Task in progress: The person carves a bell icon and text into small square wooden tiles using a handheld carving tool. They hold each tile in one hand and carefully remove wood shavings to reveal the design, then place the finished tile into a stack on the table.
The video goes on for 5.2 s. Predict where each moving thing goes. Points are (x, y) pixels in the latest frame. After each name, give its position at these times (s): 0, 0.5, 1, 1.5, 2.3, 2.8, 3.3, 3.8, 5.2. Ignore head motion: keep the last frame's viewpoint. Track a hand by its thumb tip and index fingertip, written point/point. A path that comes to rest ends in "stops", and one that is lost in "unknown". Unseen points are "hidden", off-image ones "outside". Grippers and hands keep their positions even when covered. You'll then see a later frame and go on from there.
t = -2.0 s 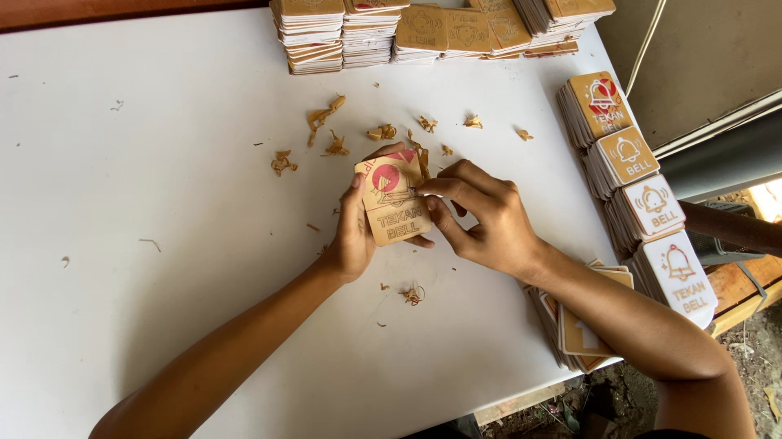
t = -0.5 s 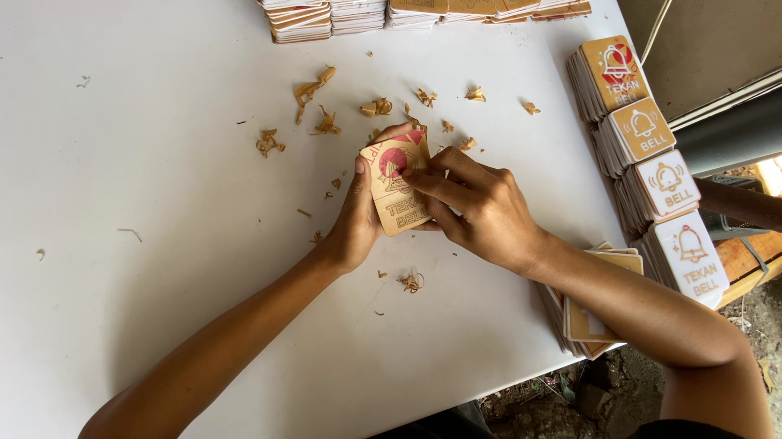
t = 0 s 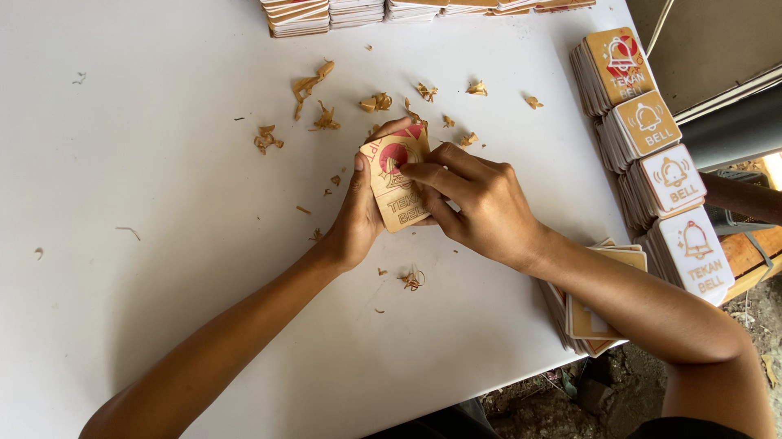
tan tile with bell icon and red print: (398, 178) (398, 174) (387, 166) (383, 165) (386, 165) (382, 161) (381, 161) (385, 163) (376, 156)
small metal carving tool: hidden hidden (466, 115) (449, 145) (419, 195) (418, 193) (416, 191) (414, 190) (447, 121)
left hand: (353, 152)/(406, 115) (352, 150)/(405, 117) (329, 145)/(393, 122) (328, 140)/(378, 108) (331, 145)/(387, 111) (321, 142)/(386, 109) (323, 135)/(385, 108) (329, 133)/(391, 106) (324, 143)/(369, 100)
right hand: (425, 178)/(409, 176) (431, 168)/(408, 155) (475, 119)/(453, 95) (419, 178)/(400, 172) (420, 202)/(394, 170) (416, 187)/(389, 180) (409, 187)/(389, 184) (419, 186)/(391, 175) (460, 140)/(452, 93)

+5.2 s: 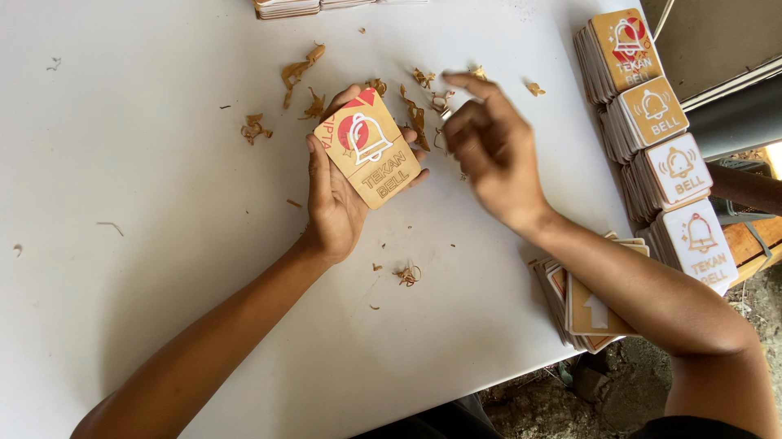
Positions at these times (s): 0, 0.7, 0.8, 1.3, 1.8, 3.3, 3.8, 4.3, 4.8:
tan tile with bell icon and red print: (368, 148) (368, 150) (369, 152) (378, 158) (382, 166) (389, 163) stops
small metal carving tool: (444, 110) (411, 175) (420, 169) (440, 149) (453, 147) hidden hidden (392, 166) (390, 165)
left hand: (311, 135)/(361, 88) (298, 126)/(349, 84) (299, 127)/(347, 88) (319, 137)/(371, 94) (342, 152)/(395, 112) (357, 154)/(396, 113) (354, 153)/(392, 118) stops
right hand: (457, 130)/(448, 80) (413, 169)/(386, 166) (418, 165)/(391, 156) (434, 148)/(414, 134) (443, 144)/(438, 135) (410, 184)/(391, 173) (404, 185)/(388, 173) stops

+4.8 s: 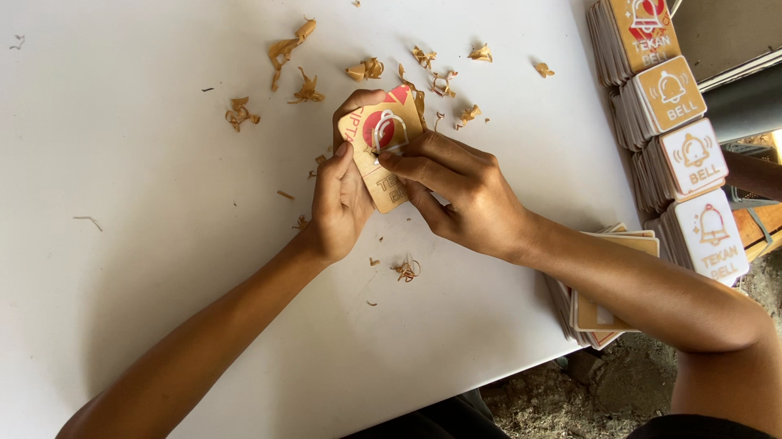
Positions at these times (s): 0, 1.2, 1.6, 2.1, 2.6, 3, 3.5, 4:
small metal carving tool: (389, 154) (456, 125) hidden hidden hidden hidden hidden hidden
left hand: (349, 140)/(383, 100) (342, 137)/(382, 92) (356, 148)/(399, 103) (357, 142)/(400, 104) (355, 139)/(399, 106) (355, 139)/(396, 99) (358, 140)/(400, 103) (363, 143)/(405, 107)
right hand: (404, 171)/(386, 164) (443, 120)/(475, 47) (408, 167)/(391, 152) (409, 164)/(390, 149) (405, 160)/(388, 143) (431, 136)/(407, 115) (404, 158)/(390, 145) (410, 159)/(386, 145)

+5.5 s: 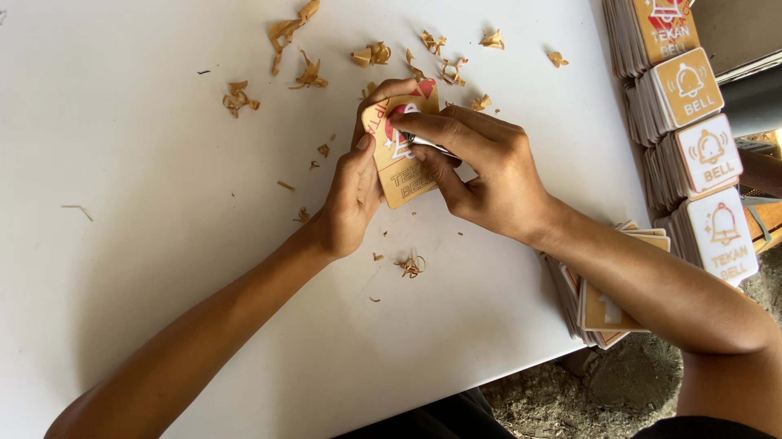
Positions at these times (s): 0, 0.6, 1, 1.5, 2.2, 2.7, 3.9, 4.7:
tan tile with bell icon and red print: (402, 144) (397, 139) (402, 141) (402, 144) (375, 124) (368, 120) (361, 113) (361, 115)
small metal carving tool: (428, 145) (440, 140) (415, 153) (415, 158) (399, 165) (387, 170) (400, 170) hidden
left hand: (370, 132)/(418, 92) (363, 125)/(407, 83) (370, 128)/(415, 86) (370, 130)/(416, 93) (326, 111)/(370, 57) (314, 102)/(362, 58) (305, 105)/(338, 60) (303, 104)/(340, 58)
right hand: (419, 146)/(401, 122) (426, 144)/(412, 118) (421, 149)/(402, 138) (420, 154)/(400, 141) (426, 157)/(410, 151) (413, 178)/(385, 169) (408, 174)/(377, 157) (419, 177)/(388, 171)

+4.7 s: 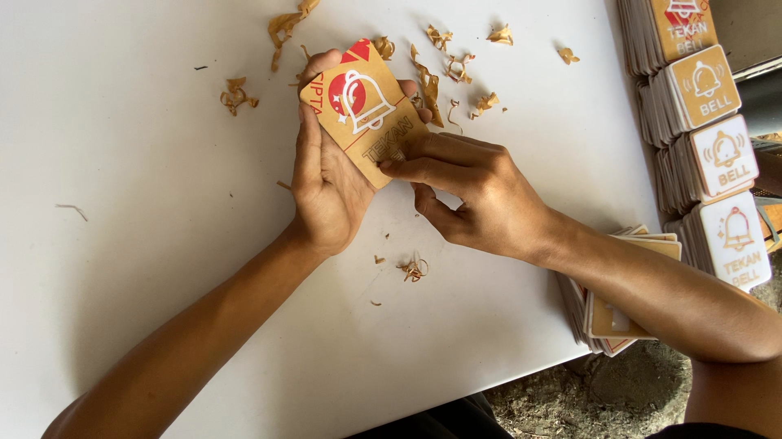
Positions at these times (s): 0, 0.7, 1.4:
right hand: (423, 177)/(390, 172) (418, 176)/(386, 168) (467, 116)/(439, 80)

